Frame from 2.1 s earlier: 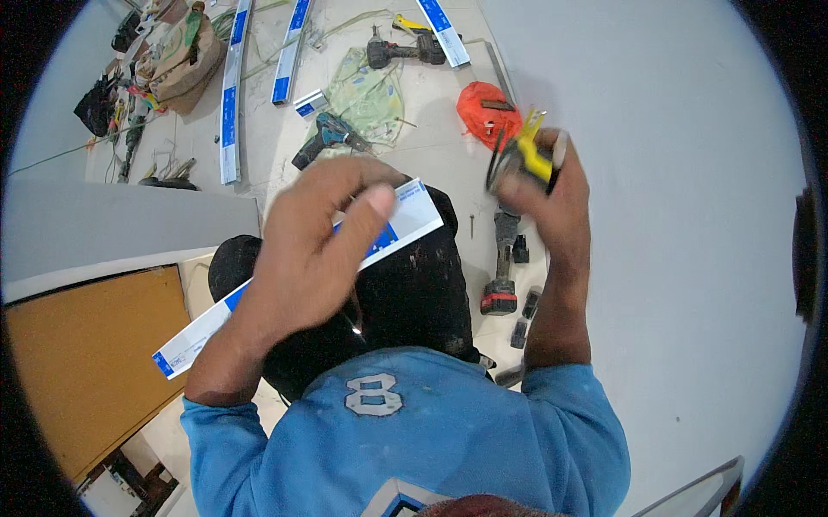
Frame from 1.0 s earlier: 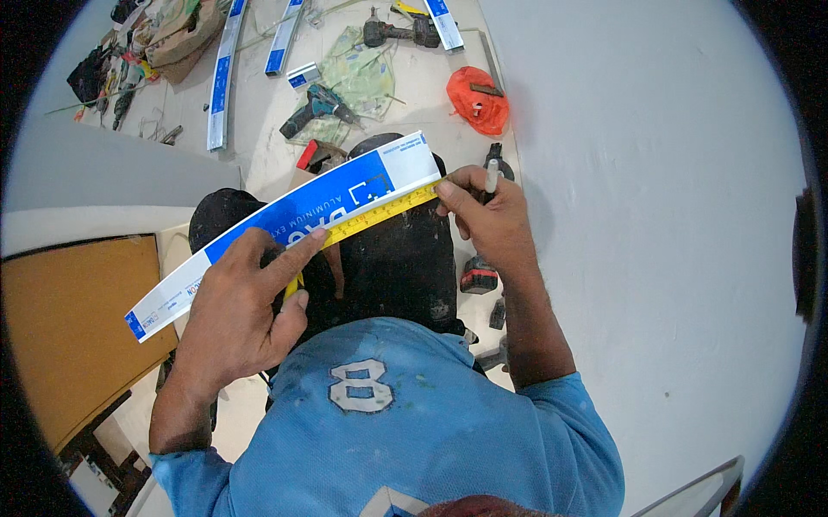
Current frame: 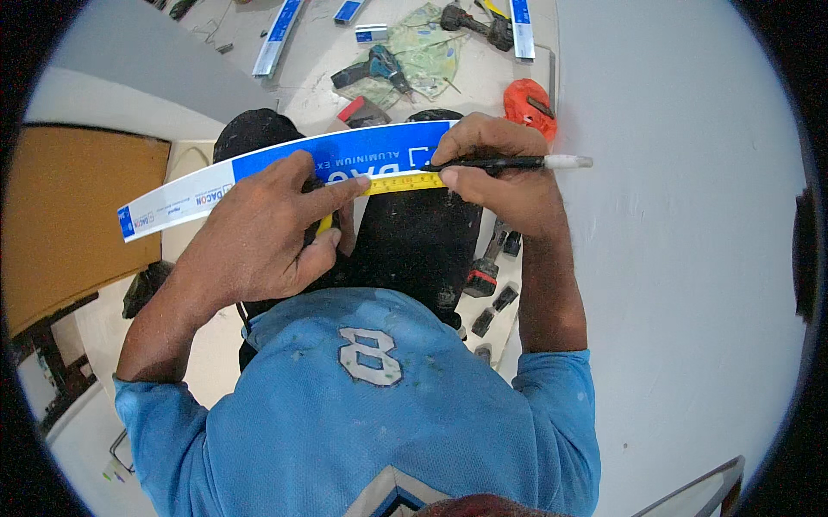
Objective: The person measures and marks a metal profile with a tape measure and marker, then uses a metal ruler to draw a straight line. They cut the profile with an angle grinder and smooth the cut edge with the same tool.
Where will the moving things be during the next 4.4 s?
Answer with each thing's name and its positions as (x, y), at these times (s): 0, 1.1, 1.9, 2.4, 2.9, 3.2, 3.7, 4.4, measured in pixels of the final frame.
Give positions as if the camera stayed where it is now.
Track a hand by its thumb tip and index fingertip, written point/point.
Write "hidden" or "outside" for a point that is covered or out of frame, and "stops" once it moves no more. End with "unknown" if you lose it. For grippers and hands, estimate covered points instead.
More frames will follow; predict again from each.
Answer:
long aluminium profile with blue and white film: (298, 165) (288, 171) (311, 170) (442, 178) (318, 162) (304, 142) (335, 111) (396, 170)
yellow and black tape measure: (321, 230) (317, 241) (369, 252) (576, 280) (468, 210) stops
black marker with white cap: (507, 163) (470, 174) (620, 234) (483, 322) (470, 204) (553, 114) (551, 147) (530, 272)
metal try square ruler: (552, 78) (552, 78) (552, 78) (552, 78) (552, 78) (552, 78) (553, 92) (564, 182)
left hand: (325, 236)/(344, 185) (339, 241)/(351, 195) (343, 285)/(386, 212) (478, 251)/(472, 147) (305, 200)/(324, 137) (313, 176)/(316, 112) (342, 146)/(335, 86) (410, 185)/(421, 113)
right hand: (446, 175)/(442, 160) (417, 186)/(419, 178) (606, 191)/(569, 164) (424, 261)/(510, 202) (461, 201)/(468, 193) (538, 114)/(534, 123) (547, 111)/(542, 114) (503, 248)/(496, 239)

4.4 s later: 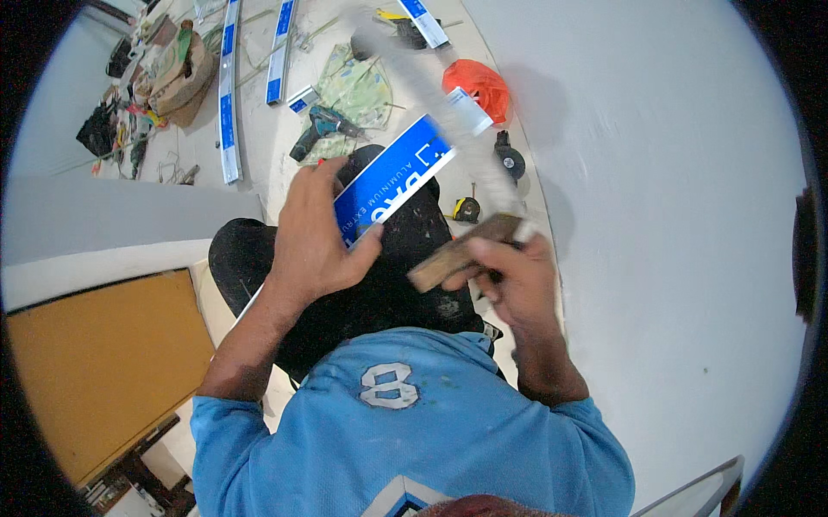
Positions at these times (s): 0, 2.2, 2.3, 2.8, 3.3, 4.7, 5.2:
long aluminium profile with blue and white film: (347, 222) (353, 204) (353, 201) (349, 201) (348, 199) (373, 222) (361, 208)
black marker with white cap: (512, 248) (503, 215) (527, 188) (446, 164) (495, 209) (448, 219) (432, 207)
metal try square ruler: (472, 155) (368, 154) (361, 149) (354, 148) (356, 150) (376, 161) (372, 161)
left hand: (367, 227)/(343, 164) (378, 265)/(390, 201) (380, 264)/(391, 202) (380, 262)/(390, 199) (380, 258)/(390, 196) (389, 273)/(397, 213) (371, 259)/(381, 203)
right hand: (473, 240)/(467, 234) (472, 179)/(445, 204) (518, 158)/(481, 164) (411, 158)/(402, 151) (455, 199)/(454, 198) (418, 210)/(410, 234) (398, 204)/(396, 231)

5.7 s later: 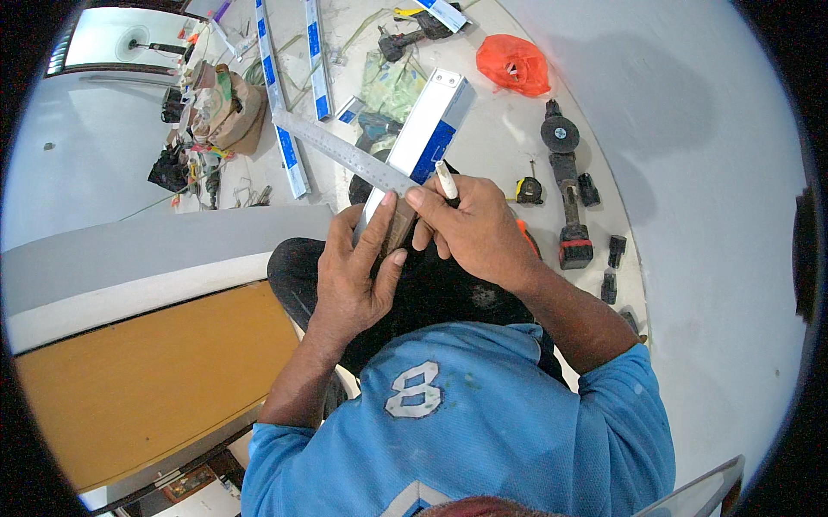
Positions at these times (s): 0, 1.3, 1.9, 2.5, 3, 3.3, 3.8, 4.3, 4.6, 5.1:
long aluminium profile with blue and white film: (375, 204) (369, 206) (370, 203) (373, 204) (395, 223) (405, 225) (412, 228) (394, 225) (373, 227) (369, 229)
black marker with white cap: (452, 194) (408, 128) (396, 129) (382, 124) (480, 193) (490, 212) (493, 207) (479, 207) (453, 201) (436, 203)
metal try square ruler: (362, 162) (363, 160) (362, 157) (359, 155) (376, 165) (398, 177) (392, 183) (382, 179) (360, 181) (354, 187)
left hand: (400, 253)/(391, 194) (398, 251)/(387, 190) (399, 249)/(390, 190) (402, 251)/(393, 190) (428, 268)/(419, 205) (429, 282)/(431, 220) (442, 275)/(441, 217) (424, 272)/(425, 216) (405, 271)/(402, 216) (395, 276)/(393, 218)
right hand: (413, 193)/(419, 220) (397, 146)/(392, 137) (372, 151)/(399, 138) (367, 148)/(406, 131) (458, 208)/(472, 228) (461, 221)/(472, 247) (467, 215)/(477, 238) (451, 215)/(463, 234) (427, 213)/(442, 232) (418, 208)/(425, 218)

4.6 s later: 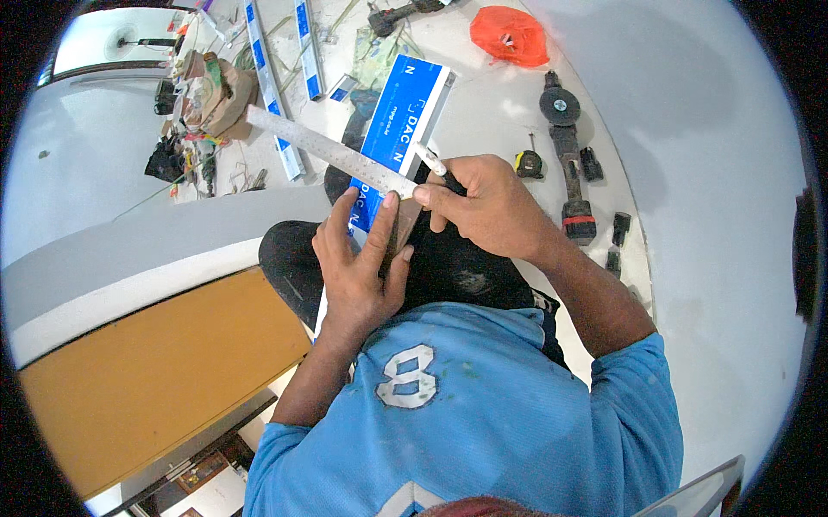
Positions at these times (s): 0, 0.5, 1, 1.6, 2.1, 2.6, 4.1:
long aluminium profile with blue and white film: (365, 207) (361, 210) (358, 209) (351, 203) (348, 201) (349, 202) (361, 214)
black marker with white cap: (448, 177) (430, 179) (419, 185) (412, 177) (410, 176) (390, 104) (516, 124)
metal try square ruler: (349, 160) (343, 167) (346, 166) (346, 164) (345, 162) (338, 158) (393, 106)
left hand: (401, 252)/(394, 195) (391, 257)/(386, 198) (390, 252)/(382, 195) (385, 249)/(372, 191) (383, 248)/(369, 190) (388, 248)/(374, 187) (371, 235)/(333, 192)
right hand: (420, 191)/(437, 210) (411, 185)/(420, 196) (399, 197)/(403, 197) (387, 196)/(389, 202) (384, 191)/(387, 201) (354, 113)/(370, 114) (469, 131)/(473, 141)

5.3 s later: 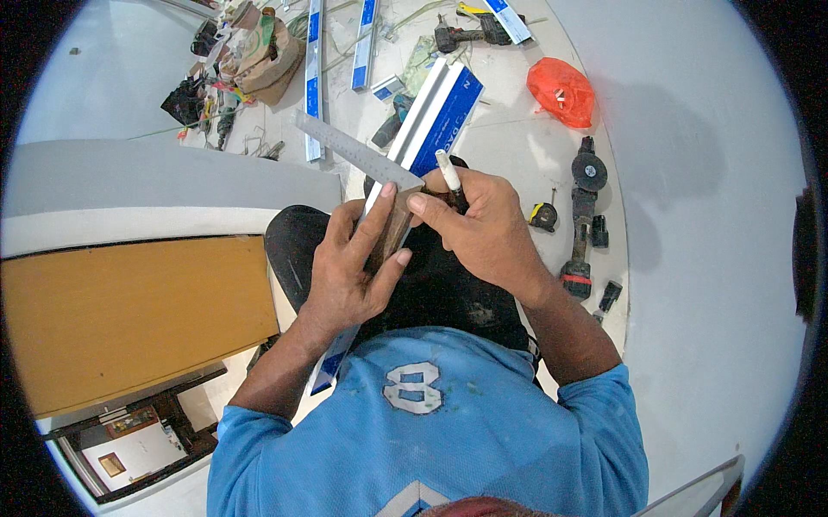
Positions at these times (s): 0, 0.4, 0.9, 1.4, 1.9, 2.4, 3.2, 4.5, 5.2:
long aluminium profile with blue and white film: (378, 207) (378, 203) (379, 199) (382, 204) (380, 205) (380, 203) (416, 236) (341, 227) (280, 188)
black marker with white cap: (457, 190) (462, 186) (466, 184) (529, 128) (433, 115) (458, 129) (597, 178) hidden (523, 167)
metal try square ruler: (375, 163) (375, 160) (377, 159) (378, 159) (376, 158) (376, 159) (525, 95) (508, 139) (500, 117)
left hand: (403, 254)/(392, 185) (400, 252)/(393, 182) (395, 251)/(392, 180) (395, 250)/(392, 181) (397, 249)/(392, 180) (395, 249)/(389, 179) (420, 262)/(409, 193) (345, 256)/(331, 197) (291, 212)/(271, 160)
right hand: (415, 200)/(423, 198) (419, 198)/(423, 197) (420, 197)/(424, 197) (504, 115)/(485, 119) (400, 125)/(401, 122) (420, 144)/(419, 136) (602, 158)/(591, 170) (519, 171)/(526, 179) (528, 165)/(537, 159)

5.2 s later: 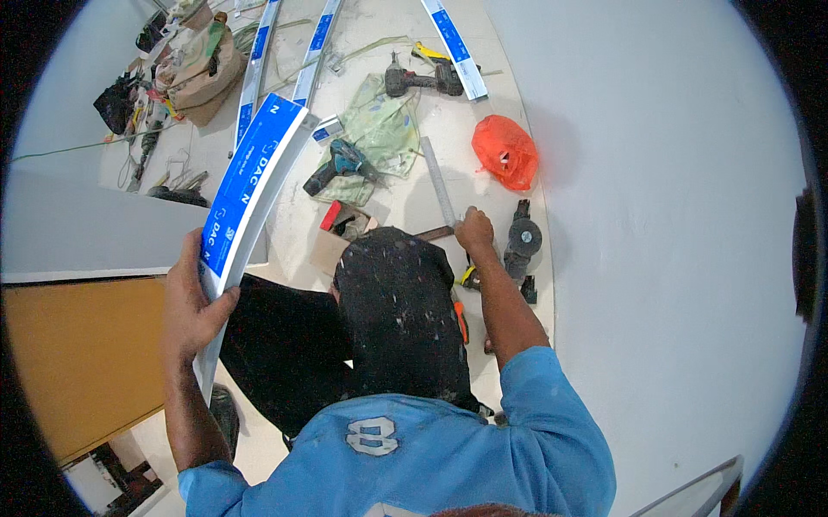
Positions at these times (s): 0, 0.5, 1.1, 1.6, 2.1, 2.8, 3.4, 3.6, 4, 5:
long aluminium profile with blue and white film: (217, 265) (224, 268) (221, 280) (240, 213) (334, 229) (341, 234) stops
short aluminium profile offcut: (327, 128) (327, 128) (324, 133) (413, 208) (415, 216) (415, 216) (415, 216) (415, 216) hidden hidden
cordless angle grinder: (515, 265) (515, 265) (515, 265) (515, 265) (515, 265) (517, 284) (458, 257) (452, 255) (447, 252) (446, 250)
left hand: (232, 295)/(205, 227) (238, 288)/(212, 240) (232, 289)/(212, 248) (248, 241)/(235, 187) (353, 240)/(347, 205) (361, 236)/(356, 202) (373, 232)/(358, 208) stops
right hand: (461, 221)/(469, 215) (446, 112)/(453, 101) (340, 134)/(339, 115) (418, 208)/(426, 202) (429, 225)/(441, 218) (508, 290)/(510, 290) (448, 280)/(463, 257) stops

